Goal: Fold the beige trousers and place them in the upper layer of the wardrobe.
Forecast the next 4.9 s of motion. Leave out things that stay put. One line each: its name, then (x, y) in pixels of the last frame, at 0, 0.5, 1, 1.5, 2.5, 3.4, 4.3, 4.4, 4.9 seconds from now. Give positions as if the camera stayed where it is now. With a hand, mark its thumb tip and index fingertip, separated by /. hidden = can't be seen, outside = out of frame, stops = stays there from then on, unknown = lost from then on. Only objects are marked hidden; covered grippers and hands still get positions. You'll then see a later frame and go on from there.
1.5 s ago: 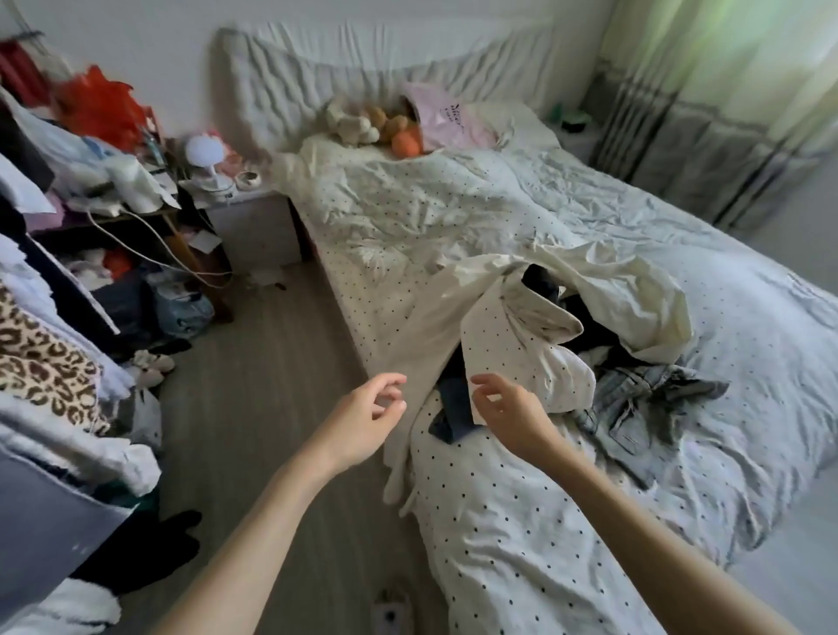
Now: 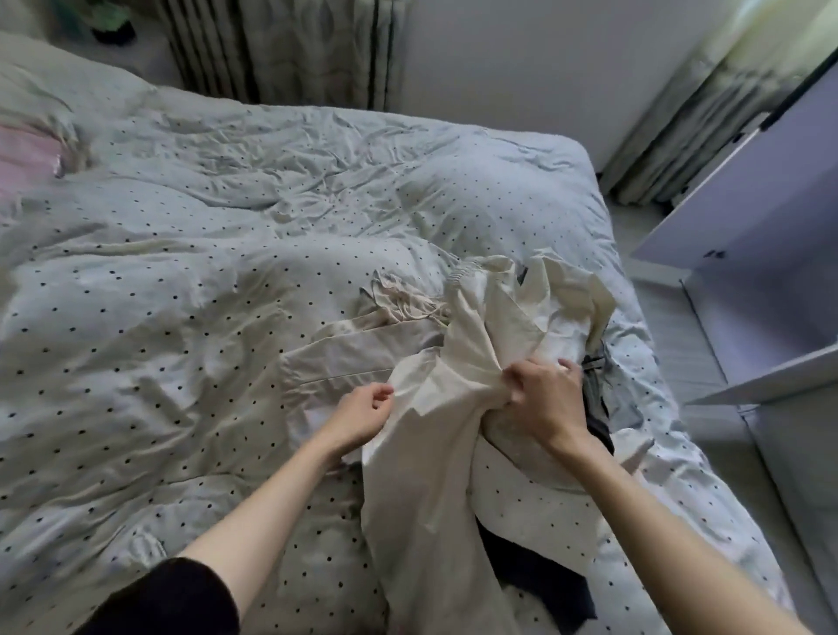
beige trousers: (452, 399) (493, 437) (496, 449) (485, 440) (447, 360) (164, 294) (185, 318) (186, 324) (176, 336)
left hand: (393, 397)/(394, 386) (520, 351)/(471, 312) (516, 428)/(515, 390) (440, 373)/(430, 368) (312, 251)/(302, 240) outside (89, 435)/(82, 437) (109, 469)/(104, 474) (180, 586)/(181, 585)
right hand: (511, 373)/(501, 376) (575, 462)/(572, 468) (509, 329)/(507, 296) (515, 369)/(545, 310) (490, 120)/(513, 111) (124, 90)/(137, 97) (232, 424)/(242, 403) (243, 448)/(251, 437) (277, 559)/(282, 570)

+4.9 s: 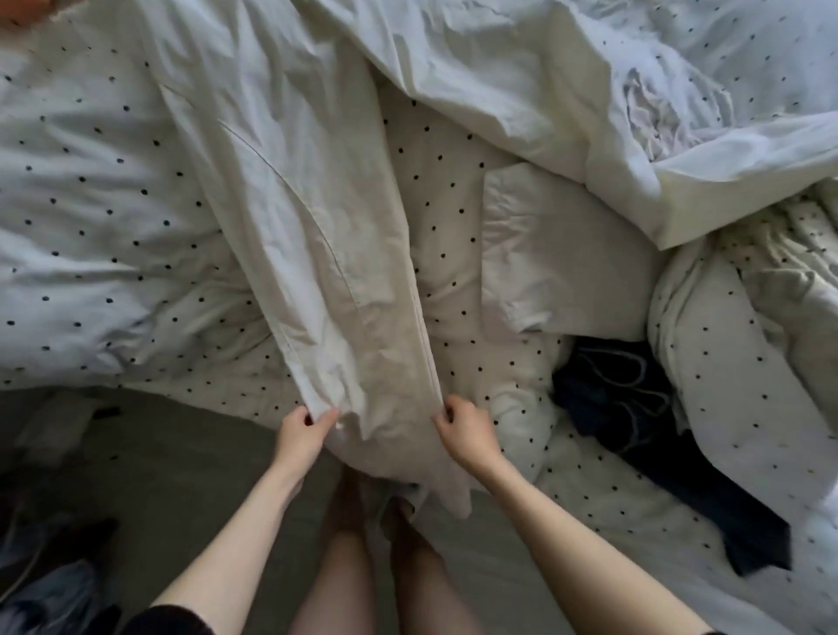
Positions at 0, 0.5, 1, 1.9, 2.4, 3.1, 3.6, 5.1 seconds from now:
beige trousers: (347, 118) (344, 125) (368, 124) (511, 11) (552, 26) (588, 33) (524, 88) (469, 173)
left hand: (337, 410)/(335, 408) (373, 474)/(371, 468) (494, 318)/(496, 311) (743, 36)/(728, 62) (831, 127)/outside outside (683, 184)/(767, 118) (582, 344)/(661, 308)
right hand: (437, 411)/(442, 424) (495, 450)/(505, 459) (709, 328)/(710, 298) outside outside outside outside outside

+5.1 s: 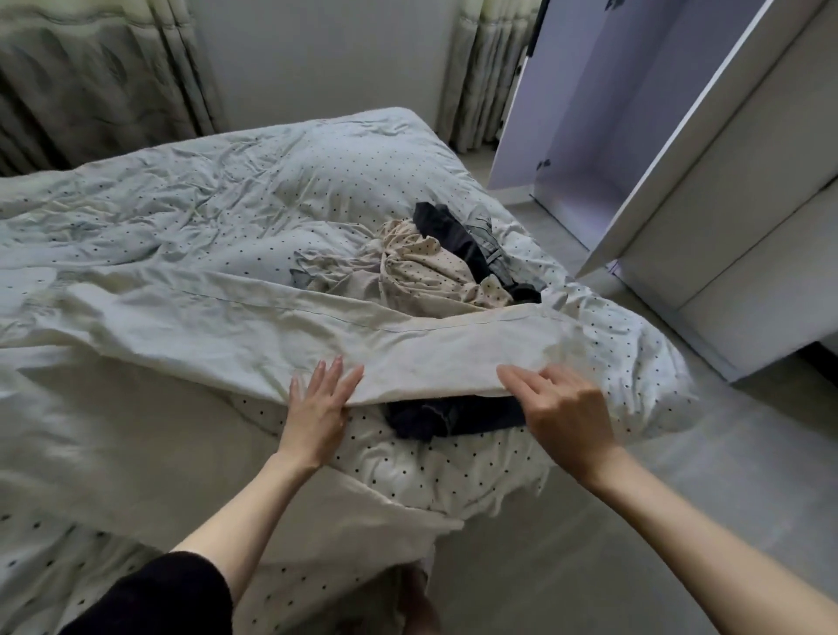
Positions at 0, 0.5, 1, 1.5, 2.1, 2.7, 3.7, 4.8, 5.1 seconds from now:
beige trousers: (223, 367) (233, 415) (233, 415) (215, 410) (185, 404) (246, 380) (282, 373) (178, 343) (187, 349)
left hand: (338, 401)/(356, 358) (322, 582)/(331, 525) (158, 577)/(148, 551) (52, 502)/(62, 501) (44, 439)/(34, 456) (189, 316)/(174, 307) (349, 413)/(355, 388) outside (36, 230)/(16, 188)
right hand: (538, 376)/(510, 372) (460, 561)/(448, 526) (302, 585)/(314, 556) (217, 550)/(213, 562) (276, 552)/(281, 565) (402, 417)/(403, 428) (404, 417)/(417, 399) (90, 328)/(96, 328) (147, 268)/(145, 268)

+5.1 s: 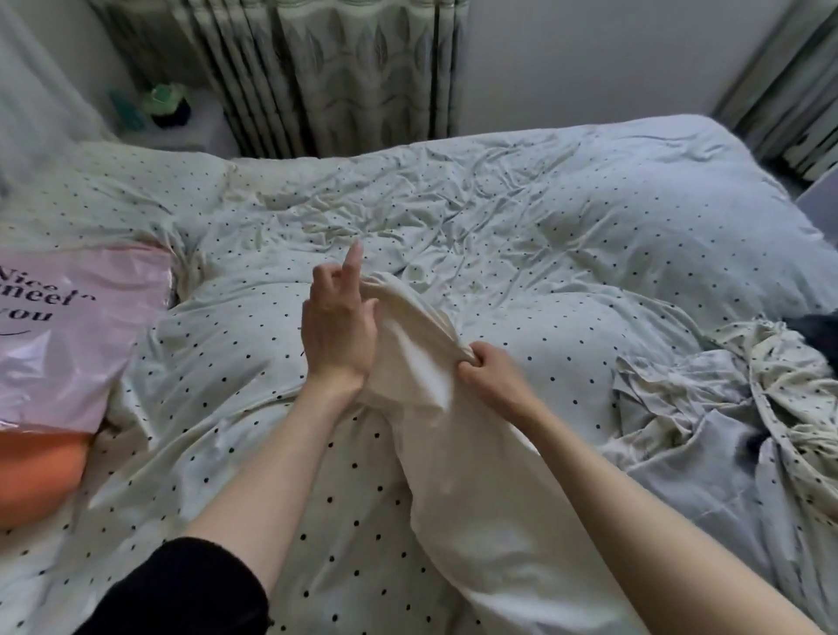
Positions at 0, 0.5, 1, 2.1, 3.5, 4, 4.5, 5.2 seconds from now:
beige trousers: (484, 491) (487, 490) (473, 488) (561, 591) (531, 518) (548, 527) (527, 475) (546, 531)
left hand: (365, 302)/(359, 246) (340, 347)/(350, 365) (312, 346)/(314, 362) (478, 520)/(511, 499) (514, 475)/(504, 411) (469, 400)/(437, 360) (462, 365)/(441, 352) (478, 433)/(484, 407)
right hand: (462, 366)/(467, 374) (432, 370)/(455, 343) (426, 353)/(431, 326) (565, 435)/(544, 445) (586, 454)/(557, 448) (470, 496)/(501, 443) (455, 440)/(482, 380) (599, 554)/(603, 548)

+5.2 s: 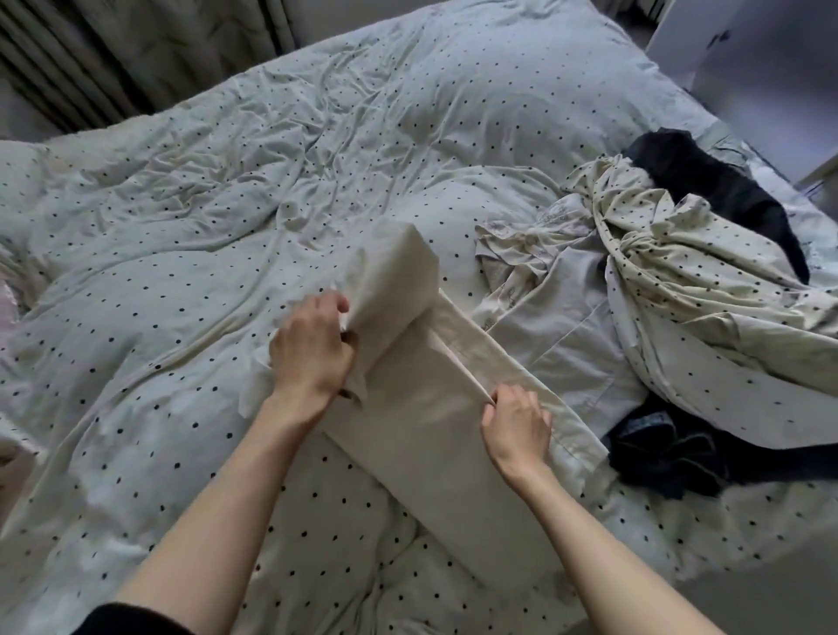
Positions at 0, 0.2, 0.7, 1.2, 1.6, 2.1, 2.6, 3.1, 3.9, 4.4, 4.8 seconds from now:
beige trousers: (432, 393) (426, 357) (399, 339) (448, 375) (458, 384) (424, 321) (424, 328) (429, 335) (426, 340) (434, 335) (440, 337)
left hand: (339, 327)/(341, 302) (288, 273)/(289, 259) (266, 258)/(263, 257) (433, 396)/(429, 367) (361, 346)/(354, 312) (349, 258)/(344, 249) (451, 415)/(443, 361) (414, 368)/(395, 318) (409, 389)/(398, 333) (348, 340)/(395, 315) (372, 362)/(388, 351)
right hand: (488, 397)/(493, 392) (514, 348)/(514, 349) (438, 320)/(442, 304) (497, 348)/(498, 345) (418, 402)/(442, 358) (381, 338)/(408, 283) (510, 382)/(506, 380) (428, 417)/(438, 351) (445, 423)/(434, 365) (453, 401)/(439, 333) (386, 422)/(428, 356)

